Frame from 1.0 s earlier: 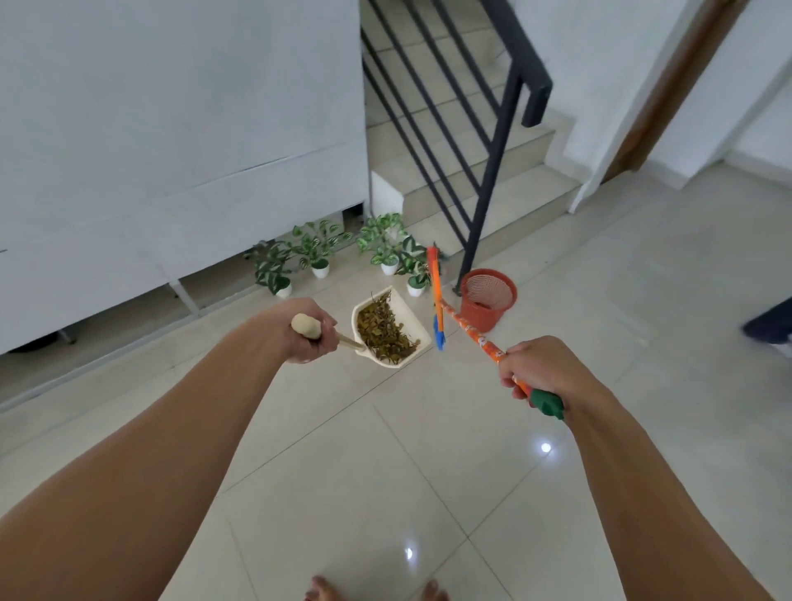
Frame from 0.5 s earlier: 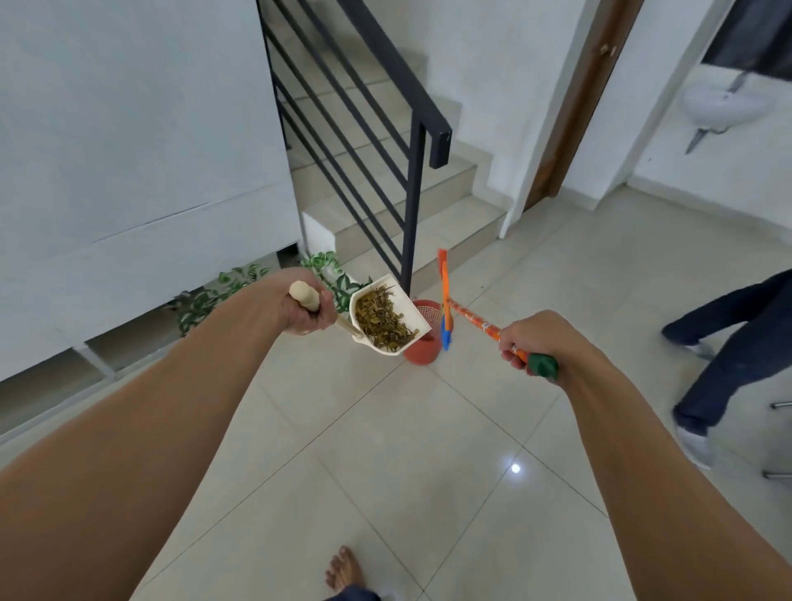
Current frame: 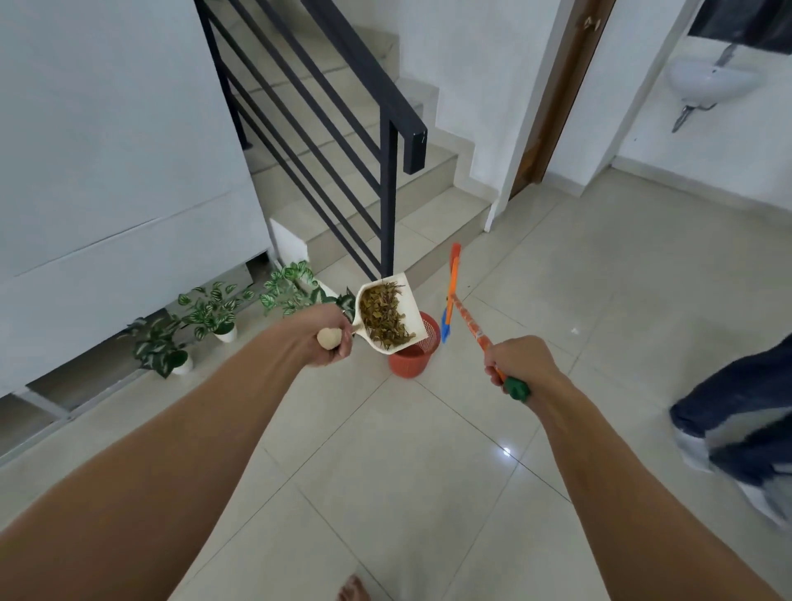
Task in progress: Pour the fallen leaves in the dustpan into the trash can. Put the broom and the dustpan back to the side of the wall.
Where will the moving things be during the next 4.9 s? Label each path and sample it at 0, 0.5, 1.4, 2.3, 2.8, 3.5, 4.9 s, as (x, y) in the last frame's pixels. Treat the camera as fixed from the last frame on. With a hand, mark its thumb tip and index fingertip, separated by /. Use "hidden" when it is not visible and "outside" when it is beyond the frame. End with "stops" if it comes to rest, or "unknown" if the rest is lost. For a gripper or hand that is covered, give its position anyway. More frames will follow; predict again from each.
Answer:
cream long-handled dustpan: (387, 315) (421, 289) (408, 283) (411, 278) (394, 285) (297, 367) outside
orange broom with multicolored bristles: (478, 333) (485, 309) (476, 301) (484, 305) (465, 301) (382, 369) outside
pile of dry leaves: (384, 315) (407, 299) (397, 298) (411, 341) (411, 341) (411, 341) hidden
left hand: (345, 336)/(349, 329) (395, 342)/(396, 337) (387, 340)/(386, 336) (390, 332)/(390, 329) (348, 294)/(352, 295) (228, 391)/(231, 394) outside
right hand: (494, 365)/(489, 367) (503, 342)/(498, 342) (498, 329)/(490, 329) (507, 332)/(502, 333) (497, 321)/(492, 321) (419, 364)/(415, 367) outside

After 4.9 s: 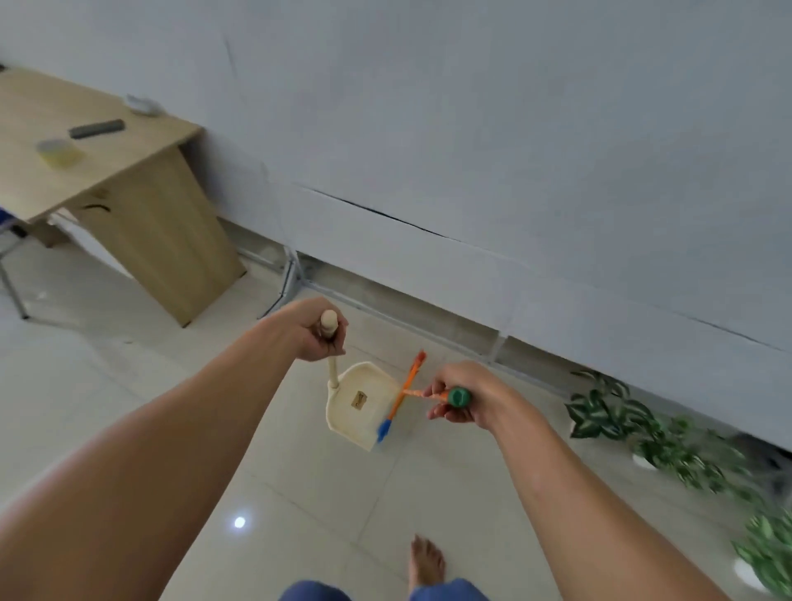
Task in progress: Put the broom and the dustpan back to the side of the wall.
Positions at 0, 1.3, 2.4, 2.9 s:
cream long-handled dustpan: (361, 404) (274, 237) (273, 203) (277, 203)
orange broom with multicolored bristles: (421, 394) (285, 200) (288, 183) (299, 183)
left hand: (344, 335)/(344, 334) (292, 184)/(297, 191) (299, 157)/(296, 155) (307, 147)/(301, 151)
right hand: (437, 396)/(425, 398) (294, 172)/(292, 174) (296, 150)/(302, 160) (310, 143)/(313, 152)

